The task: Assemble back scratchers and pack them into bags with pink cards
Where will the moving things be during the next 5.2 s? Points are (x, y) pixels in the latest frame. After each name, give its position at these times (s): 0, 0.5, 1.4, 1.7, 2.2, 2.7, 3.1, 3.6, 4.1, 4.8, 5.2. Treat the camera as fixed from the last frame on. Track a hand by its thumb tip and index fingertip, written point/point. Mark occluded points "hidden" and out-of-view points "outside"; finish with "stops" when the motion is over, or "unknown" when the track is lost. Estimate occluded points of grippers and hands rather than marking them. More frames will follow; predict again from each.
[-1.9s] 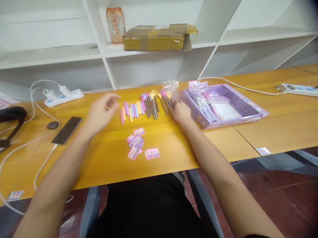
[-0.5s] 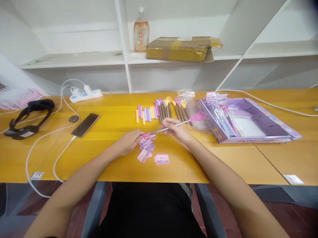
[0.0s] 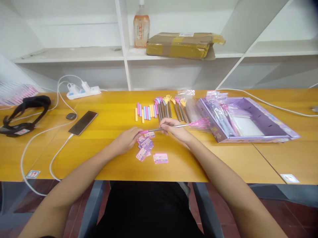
pink handle grip: (143, 132) (144, 135) (141, 132) (142, 133) (141, 135) (138, 136) (138, 138) (140, 139) (140, 141) hidden hidden
pink telescopic back scratcher: (178, 126) (177, 127) (166, 123) (166, 124) (165, 126) (161, 128) (159, 130) (157, 133) (157, 134) (150, 131) (151, 133)
left hand: (142, 134)/(144, 134) (140, 139)/(150, 133) (139, 134)/(146, 129) (140, 135)/(146, 130) (141, 136)/(146, 132) (142, 138)/(142, 134) (142, 139)/(143, 135) (144, 141)/(145, 137) (145, 141)/(144, 142) (139, 135)/(140, 131) (122, 137)/(122, 134)
right hand: (160, 125)/(161, 128) (158, 128)/(159, 131) (181, 108)/(168, 120) (180, 109)/(166, 121) (175, 112)/(165, 124) (173, 115)/(162, 128) (169, 119)/(158, 131) (163, 123)/(157, 138) (161, 125)/(158, 140) (160, 130)/(156, 130) (182, 132)/(177, 130)

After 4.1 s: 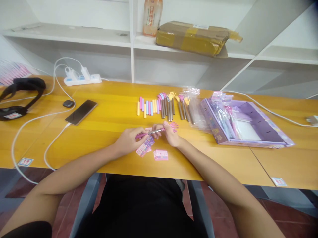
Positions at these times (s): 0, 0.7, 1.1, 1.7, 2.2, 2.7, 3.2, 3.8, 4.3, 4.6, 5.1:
pink handle grip: (141, 136) hidden hidden (95, 130) (99, 136) (139, 144) (138, 143) (124, 134) (95, 128) (94, 129) hidden
pink telescopic back scratcher: (160, 130) (153, 126) (154, 128) (163, 136) (165, 139) (152, 144) (152, 144) (154, 137) (167, 136) (165, 136) (155, 140)
left hand: (147, 136)/(146, 137) (142, 130)/(143, 126) (123, 130)/(124, 127) (97, 134)/(98, 129) (100, 138)/(103, 136) (140, 146)/(140, 146) (136, 146)/(137, 143) (122, 135)/(121, 135) (92, 131)/(96, 129) (87, 133)/(96, 128) (129, 143)/(137, 140)
right hand: (166, 121)/(161, 136) (164, 127)/(160, 126) (186, 130)/(181, 128) (226, 142)/(222, 138) (227, 142)/(225, 142) (165, 145)/(164, 150) (163, 144)/(165, 148) (193, 140)/(186, 141) (235, 143)/(234, 143) (237, 145)/(233, 143) (177, 141)/(173, 141)

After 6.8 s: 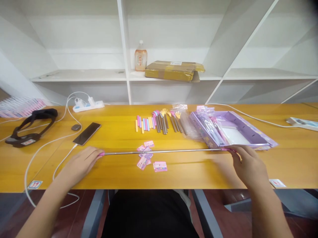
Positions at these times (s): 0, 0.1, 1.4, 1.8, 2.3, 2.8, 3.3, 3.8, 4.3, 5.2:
pink handle grip: (101, 154) (102, 154) (135, 136) (136, 137) (136, 136) (142, 140) (146, 140) hidden hidden (148, 132)
pink telescopic back scratcher: (164, 151) (164, 151) (147, 130) (148, 132) (148, 130) (147, 128) (153, 129) (140, 131) (143, 132) (131, 127)
clear plastic bag: (186, 122) (186, 122) (184, 118) (183, 118) (183, 120) (140, 128) (136, 140) (118, 129) (118, 128) (125, 126)
left hand: (99, 158)/(102, 155) (99, 158)/(103, 154) (136, 137)/(138, 135) (138, 137)/(140, 136) (138, 137)/(140, 130) (146, 141)/(147, 142) (150, 147)/(148, 149) (126, 125)/(128, 126) (126, 125)/(127, 127) (116, 119)/(117, 122)
right hand: (231, 151)/(225, 148) (230, 149)/(225, 147) (181, 124)/(186, 121) (182, 122)/(186, 120) (190, 121)/(190, 119) (150, 135)/(155, 134) (149, 134)/(148, 134) (153, 136)/(148, 135) (152, 137)/(147, 137) (154, 134)/(151, 132)

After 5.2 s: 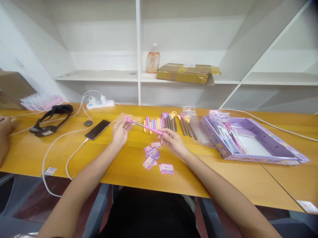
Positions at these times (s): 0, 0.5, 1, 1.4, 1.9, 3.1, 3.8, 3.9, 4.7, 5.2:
pink handle grip: (157, 132) (159, 135) (147, 138) (145, 135) (146, 137) (149, 164) (145, 197) (145, 197) (146, 200) (146, 201)
pink telescopic back scratcher: (141, 125) (141, 129) (130, 131) (132, 126) (137, 126) (144, 143) (147, 169) (147, 169) (151, 172) (151, 172)
clear plastic bag: (136, 123) (139, 128) (132, 131) (134, 128) (138, 126) (145, 147) (148, 176) (148, 176) (150, 178) (150, 178)
pink card: (156, 145) (156, 145) (156, 145) (156, 145) (156, 145) (156, 145) (157, 146) (159, 147) (158, 136) (158, 137)
left hand: (126, 117)/(127, 119) (138, 125)/(139, 127) (155, 143)/(155, 142) (150, 136)/(151, 141) (153, 141)/(153, 142) (142, 128)/(143, 128) (148, 134)/(150, 142) (148, 134)/(149, 141) (156, 145)/(159, 142) (156, 143)/(159, 141)
right hand: (163, 134)/(160, 132) (166, 141)/(164, 138) (155, 144)/(154, 141) (154, 149)/(154, 136) (156, 142)/(156, 144) (156, 175)/(154, 170) (159, 149)/(160, 144) (159, 146)/(161, 144) (160, 138)/(158, 134) (159, 139)/(157, 134)

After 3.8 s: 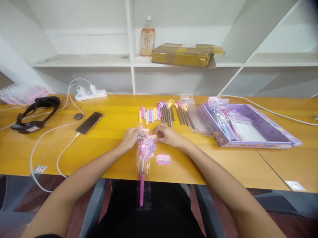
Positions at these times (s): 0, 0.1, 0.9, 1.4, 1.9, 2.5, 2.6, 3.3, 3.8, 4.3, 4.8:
pink card: (153, 138) (154, 138) (153, 128) (153, 128) (149, 132) (151, 131) (151, 132) (152, 136) stops
left hand: (143, 126)/(145, 134) (142, 125)/(144, 133) (151, 136)/(155, 134) (151, 135)/(154, 132) (151, 134)/(154, 133) (148, 135)/(153, 126) (148, 135)/(154, 128) (151, 140)/(154, 131) (151, 137)/(151, 133) (151, 138)/(149, 135) (152, 148)/(155, 144)
right hand: (155, 140)/(156, 135) (154, 138)/(157, 135) (155, 130)/(153, 126) (154, 130)/(153, 126) (154, 132)/(150, 129) (156, 126)/(156, 131) (156, 126)/(156, 131) (155, 128)/(155, 131) (153, 133)/(154, 133) (151, 139)/(153, 138) (152, 139)/(152, 136)

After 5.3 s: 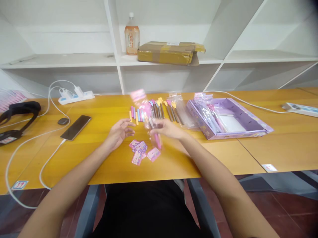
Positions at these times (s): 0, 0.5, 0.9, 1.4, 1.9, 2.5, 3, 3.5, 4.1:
pink telescopic back scratcher: (151, 122) (209, 109) (203, 108) (208, 114) stops
clear plastic bag: (150, 121) (207, 107) (202, 107) (208, 114) stops
pink card: (138, 95) (193, 98) stops
yellow handle grip: (131, 116) (131, 116) (131, 116) (129, 118) (127, 125) (134, 125) (138, 128) (139, 132) (139, 131)
yellow telescopic back scratcher: (177, 113) (177, 113) (177, 113) (177, 113) (174, 109) (172, 99) (161, 122) (161, 125) (162, 120)
left hand: (128, 124)/(130, 122) (130, 126)/(131, 125) (128, 127)/(130, 126) (130, 127)/(132, 125) (126, 130)/(127, 126) (133, 128)/(136, 127) (136, 131)/(141, 125) (138, 135)/(143, 129) (138, 133)/(142, 129)
right hand: (150, 132)/(149, 129) (208, 112)/(209, 110) (205, 113)/(205, 109) (169, 114)/(171, 114) (168, 115)/(172, 112) (169, 109)/(171, 111) (158, 115)/(157, 120) (156, 122)/(155, 125) (163, 110)/(157, 117)

